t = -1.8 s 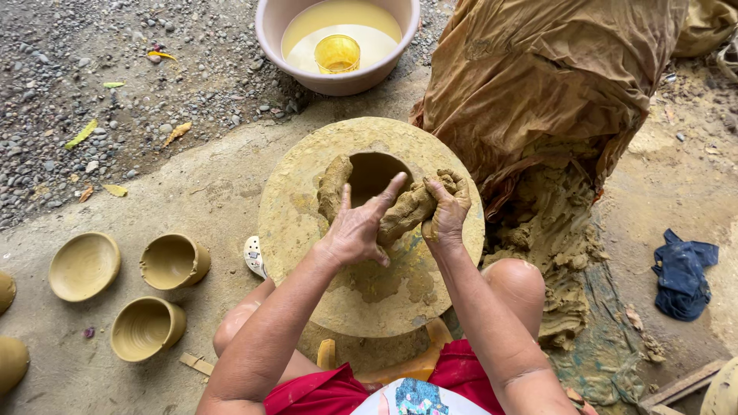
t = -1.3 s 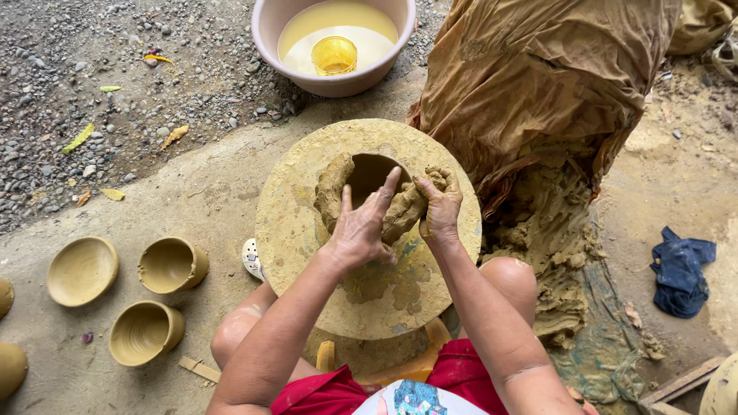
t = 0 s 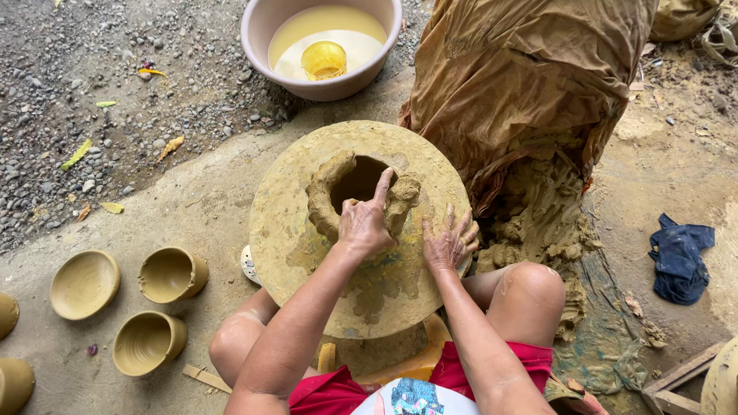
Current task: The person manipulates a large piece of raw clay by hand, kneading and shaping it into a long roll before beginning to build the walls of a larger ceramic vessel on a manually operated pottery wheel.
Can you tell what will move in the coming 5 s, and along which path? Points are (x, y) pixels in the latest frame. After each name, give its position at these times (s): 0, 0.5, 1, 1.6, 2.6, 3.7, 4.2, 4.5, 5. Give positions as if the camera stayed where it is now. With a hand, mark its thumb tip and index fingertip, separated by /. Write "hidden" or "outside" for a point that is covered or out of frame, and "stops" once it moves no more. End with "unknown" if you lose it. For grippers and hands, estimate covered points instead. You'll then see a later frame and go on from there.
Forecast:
left hand: (383, 238)/(384, 166) (392, 244)/(388, 161) (401, 247)/(393, 160) (396, 248)/(397, 160) (396, 252)/(401, 171) (407, 248)/(400, 171) (414, 228)/(401, 164) (416, 224)/(398, 167) (394, 230)/(369, 216)
right hand: (424, 224)/(453, 204) (456, 200)/(485, 191) (437, 210)/(467, 192) (440, 216)/(471, 201) (426, 233)/(461, 219) (428, 229)/(461, 214) (424, 225)/(460, 212) (423, 219)/(445, 193) (426, 213)/(412, 193)

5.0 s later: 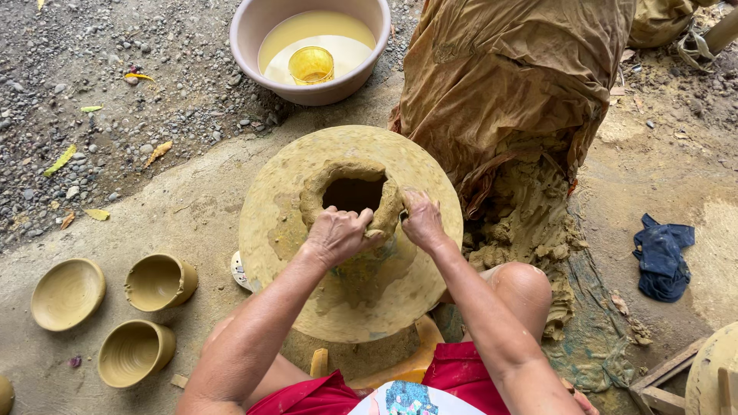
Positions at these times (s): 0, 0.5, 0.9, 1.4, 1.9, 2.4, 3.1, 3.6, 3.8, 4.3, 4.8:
wet clay vessel with thick coiled rim: (351, 205) (349, 203) (351, 202) (346, 203) (347, 204) (343, 211) (346, 212) (350, 213) (352, 213) (352, 221) (349, 220)
left hand: (385, 236)/(360, 223) (383, 206)/(373, 204) (371, 230)/(361, 193) (381, 228)/(363, 204) (387, 216)/(360, 202) (357, 246)/(348, 218) (363, 250)/(354, 229) (382, 240)/(366, 233) (388, 237)/(371, 232) (333, 212)/(321, 190) (312, 225)/(306, 204)
right hand: (417, 218)/(402, 198) (372, 259)/(375, 249) (406, 242)/(406, 226) (405, 226)/(400, 207) (330, 329)/(322, 318) (401, 212)/(394, 181) (404, 233)/(402, 208) (385, 265)/(394, 244) (380, 274)/(391, 246) (389, 268)/(381, 230) (398, 246)/(395, 212)

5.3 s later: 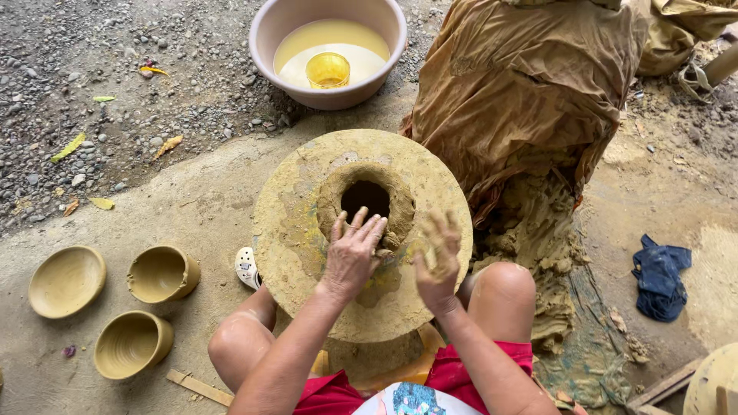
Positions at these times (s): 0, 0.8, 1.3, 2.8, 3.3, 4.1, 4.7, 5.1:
round clay-covered pottery wheel: (362, 235) (365, 228) (366, 228) (362, 215) (359, 222) (357, 216) stops
left hand: (376, 245)/(380, 218) (376, 244)/(391, 182) (404, 247)/(394, 176) (410, 209)/(403, 160) (376, 188)/(356, 140) (330, 188)/(312, 163) (325, 187)/(313, 163) (318, 218)/(305, 202)
right hand: (415, 243)/(416, 224) (431, 247)/(446, 226) (429, 247)/(445, 227) (395, 249)/(401, 233) (360, 304)/(347, 293) (383, 220)/(381, 214) (379, 222)/(376, 207) (348, 182)/(353, 173)

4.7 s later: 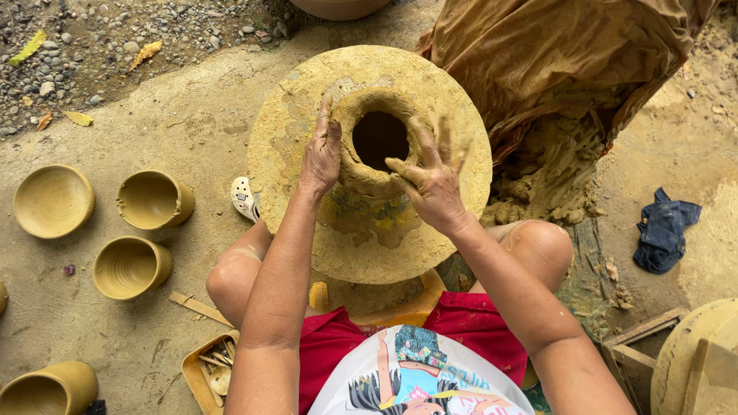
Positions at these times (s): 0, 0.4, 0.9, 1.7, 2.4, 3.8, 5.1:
left hand: (335, 127)/(319, 95) (325, 163)/(310, 143) (327, 153)/(318, 131) (322, 145)/(310, 122) (364, 101)/(366, 102) (378, 117)/(401, 57) (392, 99)/(428, 60)
right hand: (395, 171)/(393, 154) (360, 122)/(367, 111) (346, 144)/(351, 138) (394, 183)/(385, 172) (453, 195)/(452, 201) (439, 236)/(434, 218) (420, 253)/(424, 238)

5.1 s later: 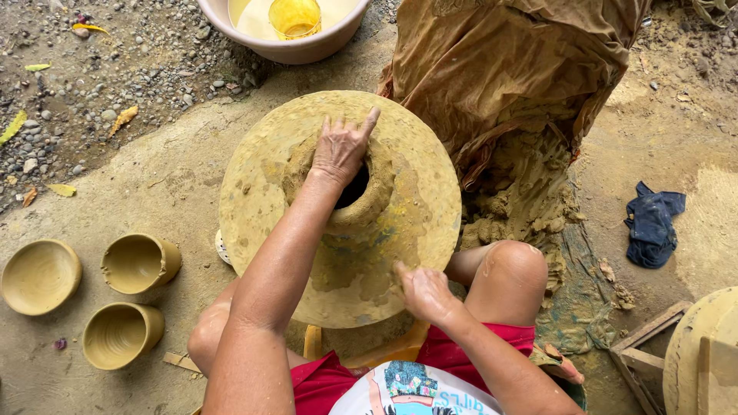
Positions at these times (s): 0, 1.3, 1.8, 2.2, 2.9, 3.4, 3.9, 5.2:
left hand: (352, 136)/(378, 98) (364, 145)/(377, 97) (361, 139)/(381, 108) (365, 147)/(384, 113) (358, 146)/(380, 114) (356, 147)/(371, 102) (367, 147)/(387, 120) (359, 138)/(384, 113)
right hand: (396, 286)/(399, 269) (405, 268)/(408, 247) (394, 298)/(395, 272) (392, 290)/(396, 265) (403, 286)/(411, 263) (370, 327)/(373, 295) (413, 251)/(419, 223) (404, 270)/(410, 238)

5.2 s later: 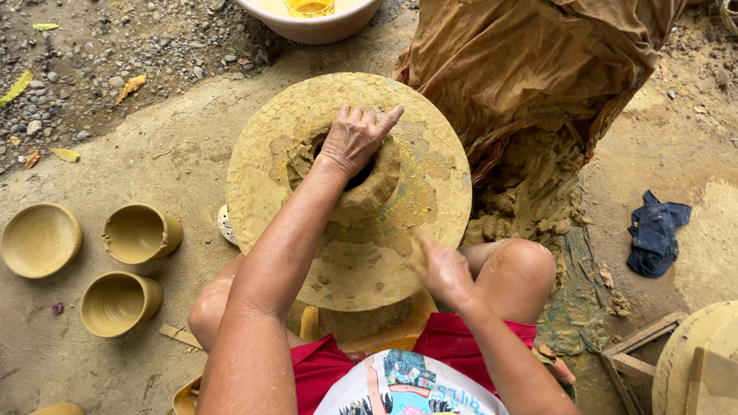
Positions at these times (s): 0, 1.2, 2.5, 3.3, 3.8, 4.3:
left hand: (374, 127)/(401, 103) (372, 123)/(400, 86) (376, 127)/(400, 85) (374, 128)/(400, 92) (370, 133)/(403, 95) (374, 139)/(403, 99)
right hand: (410, 263)/(418, 232) (372, 306)/(376, 280) (406, 271)/(410, 243) (421, 244)/(428, 220) (400, 279)/(407, 257) (384, 298)/(388, 276)

